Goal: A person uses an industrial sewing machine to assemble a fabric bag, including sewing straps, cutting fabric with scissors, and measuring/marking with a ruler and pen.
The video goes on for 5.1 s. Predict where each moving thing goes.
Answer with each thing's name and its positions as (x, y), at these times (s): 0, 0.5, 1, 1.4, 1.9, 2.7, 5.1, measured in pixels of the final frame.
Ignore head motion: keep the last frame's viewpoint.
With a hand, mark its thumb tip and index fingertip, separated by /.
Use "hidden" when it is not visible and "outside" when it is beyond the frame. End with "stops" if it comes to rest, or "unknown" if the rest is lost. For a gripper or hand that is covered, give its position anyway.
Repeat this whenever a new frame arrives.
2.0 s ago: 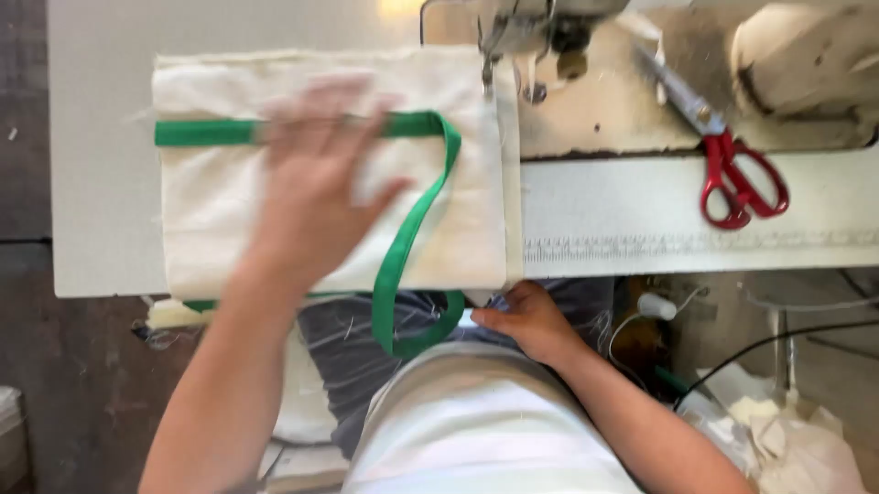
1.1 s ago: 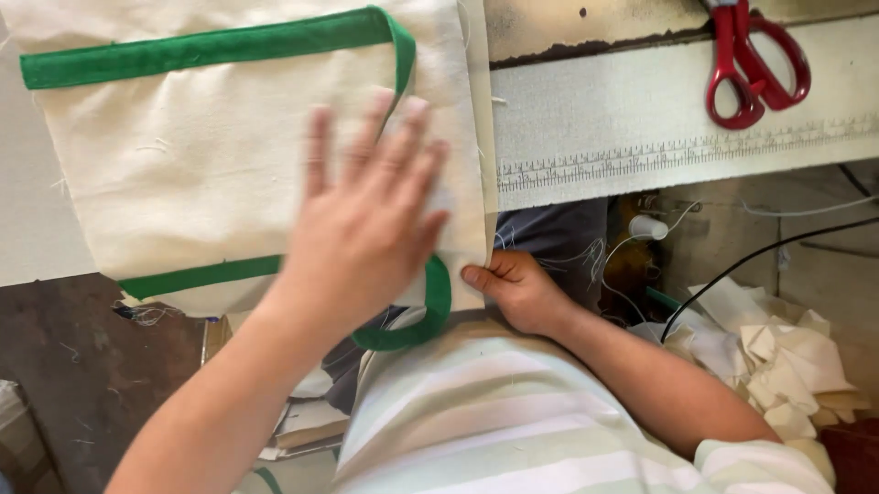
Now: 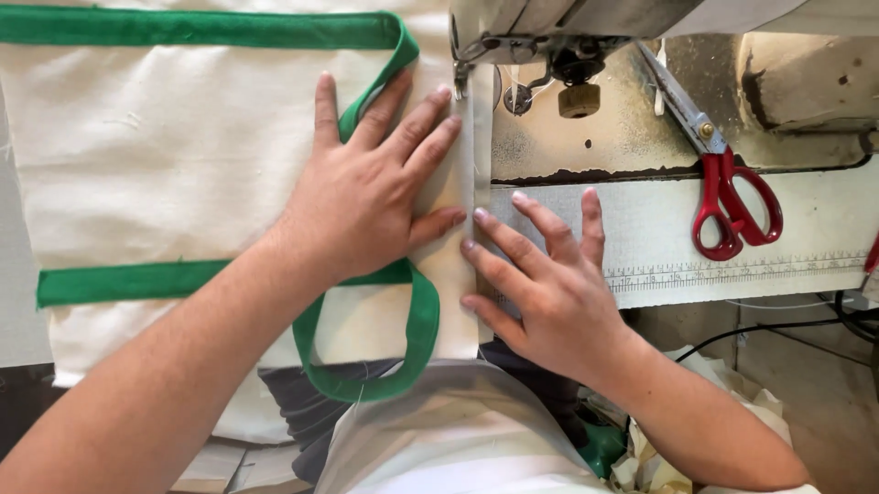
cream tote bag with green straps: (247, 172) (236, 161) (233, 156) (229, 214) (255, 197) (247, 146) outside
left hand: (467, 213)/(458, 116) (104, 206)/(68, 165) (215, 278)/(135, 176) (373, 341)/(310, 215) (447, 320)/(438, 241) (456, 305)/(446, 195) (440, 54)/outside
right hand: (460, 296)/(466, 247) (500, 312)/(500, 287) (478, 345)/(456, 322) (476, 344)/(458, 323) (496, 347)/(477, 326) (494, 350)/(476, 322) unknown

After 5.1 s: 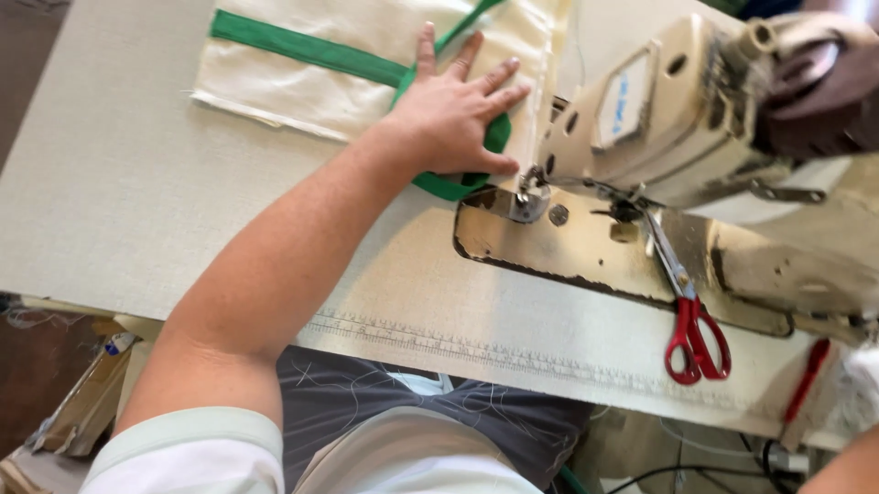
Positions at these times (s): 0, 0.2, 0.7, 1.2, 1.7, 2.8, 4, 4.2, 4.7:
cream tote bag with green straps: (385, 48) (378, 42) outside (219, 218) (211, 210) (239, 246) (234, 265) (238, 271) (237, 279)
red-handled scissors: (687, 299) (687, 299) (687, 299) (687, 299) (689, 303) (497, 411) (490, 458) (481, 446) (472, 436)
left hand: (527, 172)/(536, 81) (522, 168)/(532, 79) (418, 20)/outside (434, 265)/(399, 170) (438, 298)/(406, 192) (457, 355)/(397, 236) (418, 334)/(382, 204) (421, 350)/(383, 215) (423, 370)/(384, 239)

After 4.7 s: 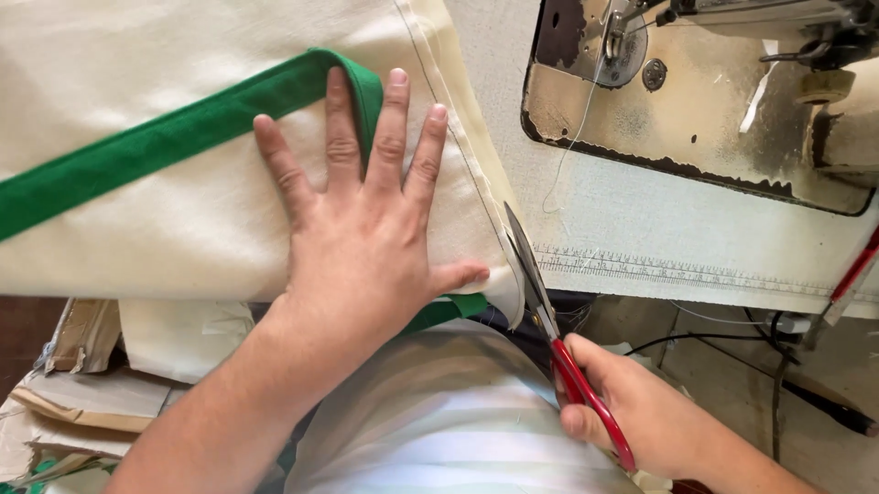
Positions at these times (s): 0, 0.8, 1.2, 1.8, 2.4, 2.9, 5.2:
cream tote bag with green straps: (247, 172) (231, 170) (252, 201) (243, 192) (230, 183) (228, 177) (151, 151)
red-handled scissors: (555, 340) (541, 322) (541, 342) (536, 309) (531, 281) (530, 248) hidden
left hand: (496, 274)/(441, 106) (490, 209)/(413, 7) (476, 238)/(424, 66) (467, 243)/(417, 63) (459, 239)/(402, 54) (456, 232)/(401, 49) outside
right hand: (558, 414)/(565, 400) (532, 391)/(564, 392) (540, 421)/(553, 401) (532, 381)/(553, 371) (519, 344)/(537, 347) (515, 308)/(528, 312) unknown

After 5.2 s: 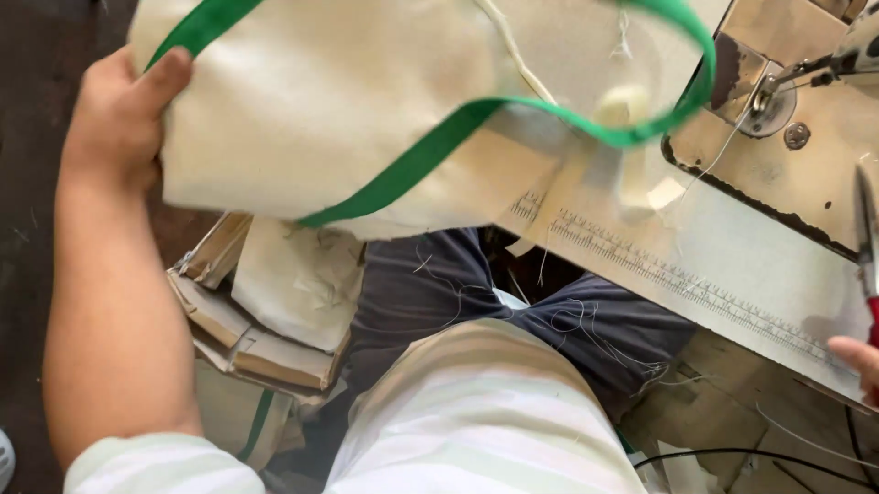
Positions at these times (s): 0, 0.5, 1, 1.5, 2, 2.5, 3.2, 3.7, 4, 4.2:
cream tote bag with green straps: (350, 110) (72, 265) (201, 410) hidden hidden hidden hidden hidden hidden hidden
long cream fabric strip: (632, 144) (632, 144) (632, 144) (475, 100) (668, 141) (662, 238) hidden hidden hidden hidden
small folded fabric scrap: hidden hidden hidden hidden hidden hidden hidden (757, 105) (828, 72) (827, 70)
left hand: (185, 54)/(192, 56) outside (260, 415)/(272, 427) (237, 171)/(175, 126) (670, 137)/outside (735, 160)/(793, 96) (733, 153)/(762, 83) (749, 172)/(794, 92) (748, 162)/(795, 78) (761, 143)/(791, 61)

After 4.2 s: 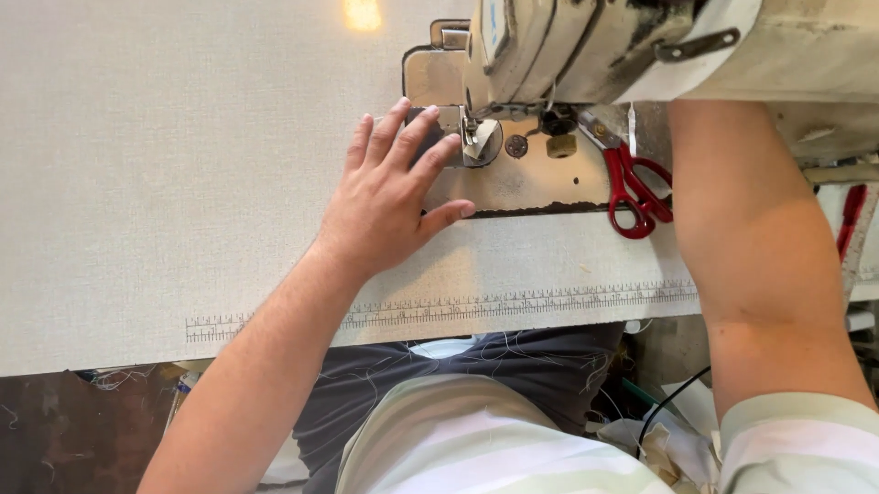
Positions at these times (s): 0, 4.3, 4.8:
plain cream fabric panel: hidden outside (263, 254)
left hand: (473, 207)/(457, 139) outside (235, 309)/(213, 229)
right hand: (572, 105)/(572, 105) (620, 296)/(610, 287) (570, 356)/(549, 343)

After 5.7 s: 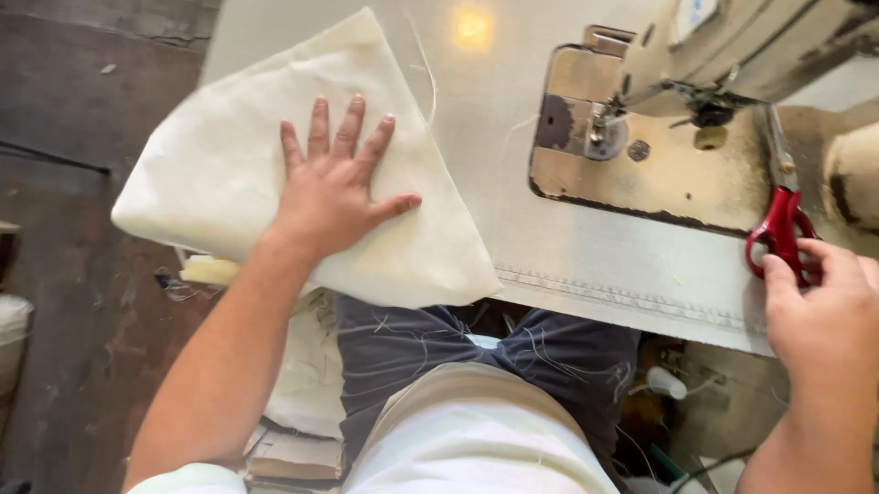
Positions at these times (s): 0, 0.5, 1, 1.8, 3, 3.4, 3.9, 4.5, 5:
red-handled scissors: (786, 195) (774, 288) (548, 319) (628, 260) (844, 204) stops
plain cream fabric panel: (309, 178) (307, 176) (296, 180) (249, 155) (405, 172) (427, 332) (394, 132) (408, 194) (454, 211)
left hand: (419, 189)/(385, 107) (448, 203)/(402, 112) (452, 237)/(402, 138) (354, 131)/(291, 81) (375, 230)/(338, 125) (285, 355)/(291, 345) (210, 207)/(226, 205) (520, 173)/(531, 131) (568, 191)/(588, 136)
right hand: (772, 255)/(800, 240) (778, 326)/(772, 340) (578, 368)/(593, 384) (643, 313)/(652, 326) (523, 277)/(540, 205) (624, 412)/(621, 402) (641, 230)/(613, 210) (553, 286)/(538, 261) (592, 209)/(599, 199)

